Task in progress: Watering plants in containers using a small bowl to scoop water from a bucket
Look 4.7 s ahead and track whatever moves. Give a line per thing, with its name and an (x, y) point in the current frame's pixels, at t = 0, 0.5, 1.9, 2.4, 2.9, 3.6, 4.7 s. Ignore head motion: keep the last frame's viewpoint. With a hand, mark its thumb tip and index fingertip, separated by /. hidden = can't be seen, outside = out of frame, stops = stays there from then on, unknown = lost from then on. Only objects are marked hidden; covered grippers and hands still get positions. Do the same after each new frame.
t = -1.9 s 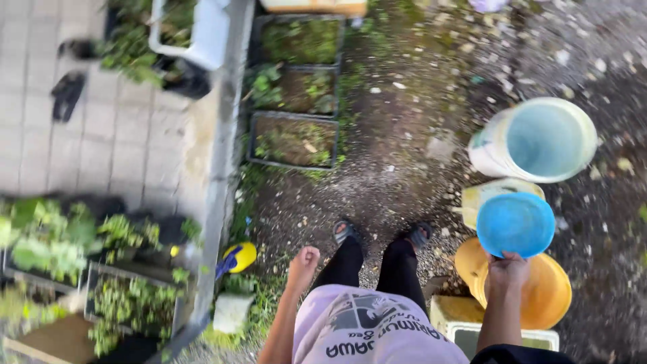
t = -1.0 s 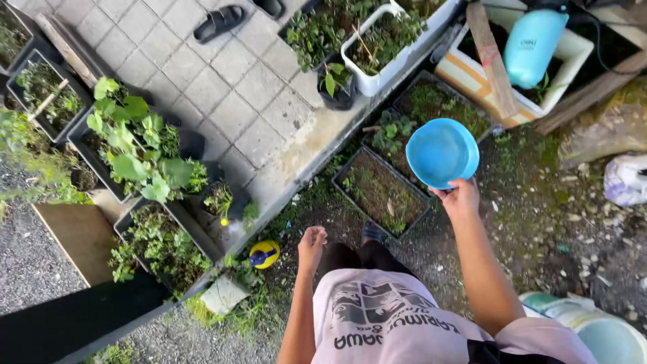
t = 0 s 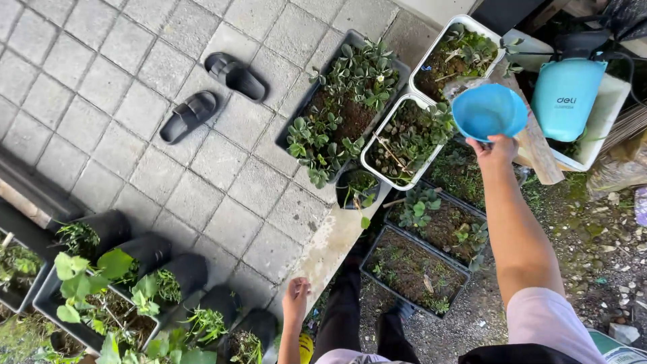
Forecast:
small blue plastic bowl: (489, 112) (514, 82) hidden hidden outside outside outside
left hand: (305, 281)/(307, 281) (303, 267)/(305, 270) outside outside outside outside outside
right hand: (487, 141)/(502, 133) (514, 99)/(528, 100) unknown

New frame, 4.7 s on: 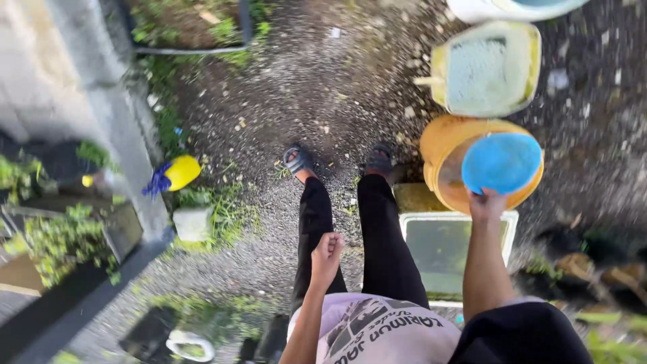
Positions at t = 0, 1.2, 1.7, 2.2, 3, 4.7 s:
small blue plastic bowl: (501, 163) (37, 168) (14, 172) (57, 138) outside (236, 149)
left hand: (340, 240)/(341, 238) (190, 333)/(193, 328) (135, 332)/(137, 327) (101, 337)/(106, 334) outside (90, 333)/(69, 356)
right hand: (484, 184)/(497, 169) (71, 179)/(74, 163) (32, 178)/(38, 165) (71, 147)/(67, 124) (4, 147)/outside (237, 166)/(254, 165)

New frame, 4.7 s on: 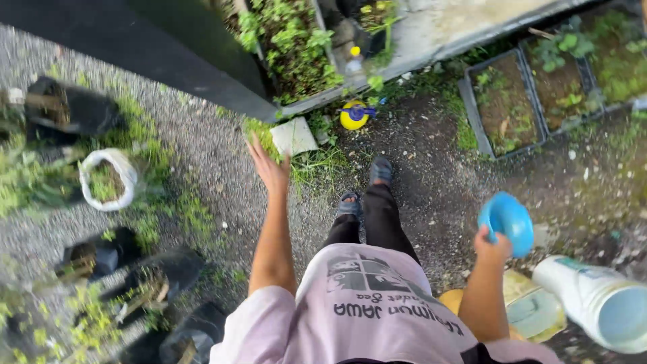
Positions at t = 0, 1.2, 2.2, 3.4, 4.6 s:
small blue plastic bowl: (506, 224) (467, 346) (502, 355) (316, 165) (184, 83)
left hand: (288, 152)/(254, 139) (446, 287)/(448, 260) (417, 302)/(413, 284) (289, 333)/(289, 333) (80, 243)/(88, 241)
right hand: (488, 226)/(488, 235) (469, 360)/(457, 363) (482, 353)/(485, 357) (328, 183)/(331, 180) (189, 103)/(207, 97)

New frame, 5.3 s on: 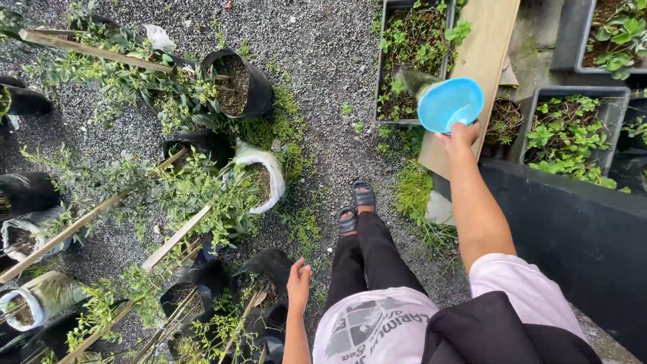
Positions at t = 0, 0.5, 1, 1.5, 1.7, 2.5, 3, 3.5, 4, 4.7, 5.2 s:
small blue plastic bowl: (450, 105) (469, 71) (469, 140) (501, 350) outside outside outside outside outside outside outside
left hand: (307, 267)/(303, 259) (309, 276)/(305, 270) (306, 282)/(302, 269) (316, 309)/(311, 295) (337, 310)/(332, 300) outside outside outside outside outside outside
right hand: (456, 125)/(472, 115) (460, 97)/(492, 70) (488, 166)/(474, 154) outside/(492, 353) outside outside outside outside outside outside outside

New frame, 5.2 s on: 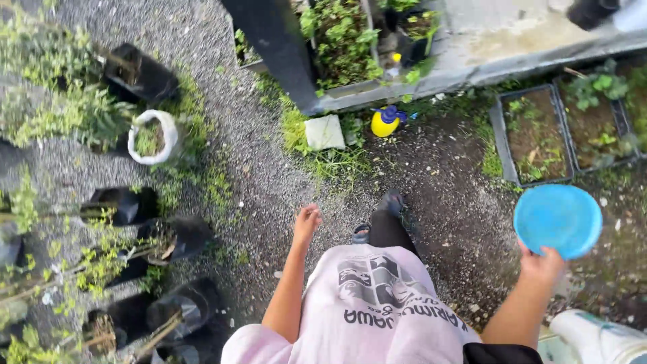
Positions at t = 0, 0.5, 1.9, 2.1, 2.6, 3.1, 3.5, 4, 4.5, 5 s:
small blue plastic bowl: (557, 220) (423, 70) outside (454, 26) (516, 328) outside outside outside outside (554, 315)
left hand: (317, 209)/(318, 204) (271, 28)/(247, 17) outside outside (379, 189)/(385, 178) (388, 184)/(389, 157) (469, 283)/(479, 259) (416, 263)/(417, 239) (425, 283)/(428, 260) (351, 267)/(353, 254)
right hand: (538, 247)/(561, 234) (432, 86)/(444, 72) outside (458, 32)/(461, 44) (523, 339)/(502, 339) outside outside (461, 350)/(453, 357) outside (530, 338)/(577, 350)

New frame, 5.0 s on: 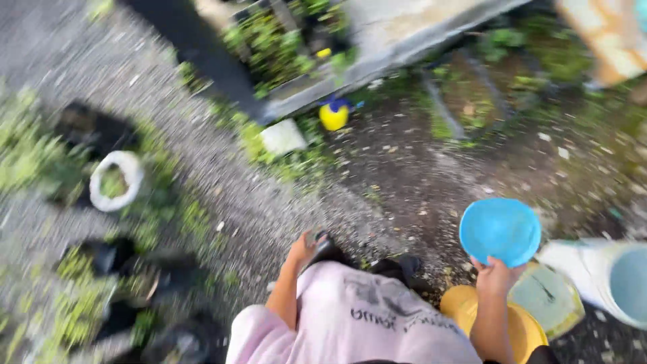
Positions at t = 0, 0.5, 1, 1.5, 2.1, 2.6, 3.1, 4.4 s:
small blue plastic bowl: (499, 233) (278, 152) (162, 127) (125, 54) outside outside outside outside
left hand: (319, 244)/(320, 233) (230, 263)/(221, 259) (207, 240)/(203, 243) (139, 190)/(141, 196) (23, 74)/(26, 71) (39, 81)/(42, 84) (24, 31)/(28, 39) outside
right hand: (486, 259)/(526, 257) (291, 171)/(299, 149) (184, 133)/(182, 115) (143, 65)/(146, 48) outside outside outside outside

